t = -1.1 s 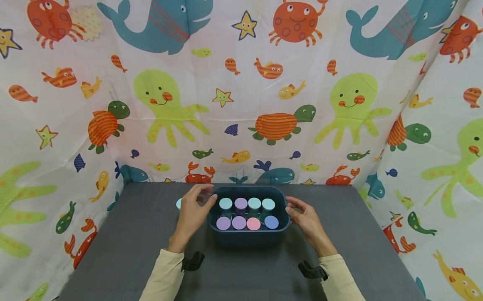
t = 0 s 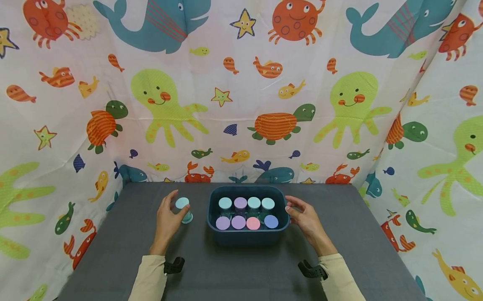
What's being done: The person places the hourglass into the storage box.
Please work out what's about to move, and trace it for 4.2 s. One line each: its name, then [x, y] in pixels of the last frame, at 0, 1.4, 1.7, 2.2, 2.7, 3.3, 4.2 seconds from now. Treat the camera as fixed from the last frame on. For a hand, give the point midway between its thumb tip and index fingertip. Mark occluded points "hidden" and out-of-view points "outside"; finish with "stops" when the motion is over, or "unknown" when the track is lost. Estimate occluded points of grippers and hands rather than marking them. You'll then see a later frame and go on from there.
mint green hourglass: [184, 210] [184, 213] [184, 210] [186, 203] [193, 199] [217, 197] [250, 201]
left hand: [186, 198] [187, 203] [187, 200] [189, 193] [196, 190] [222, 188] [255, 191]

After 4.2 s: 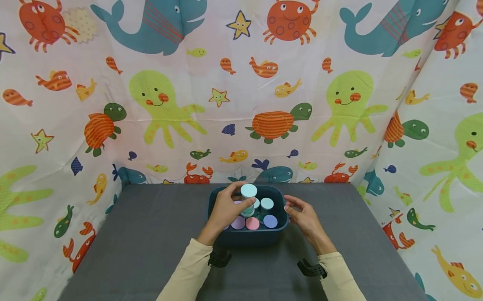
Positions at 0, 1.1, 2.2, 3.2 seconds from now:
mint green hourglass: [248, 201] [260, 202] [258, 211] [259, 216]
left hand: [253, 191] [264, 191] [263, 205] [262, 212]

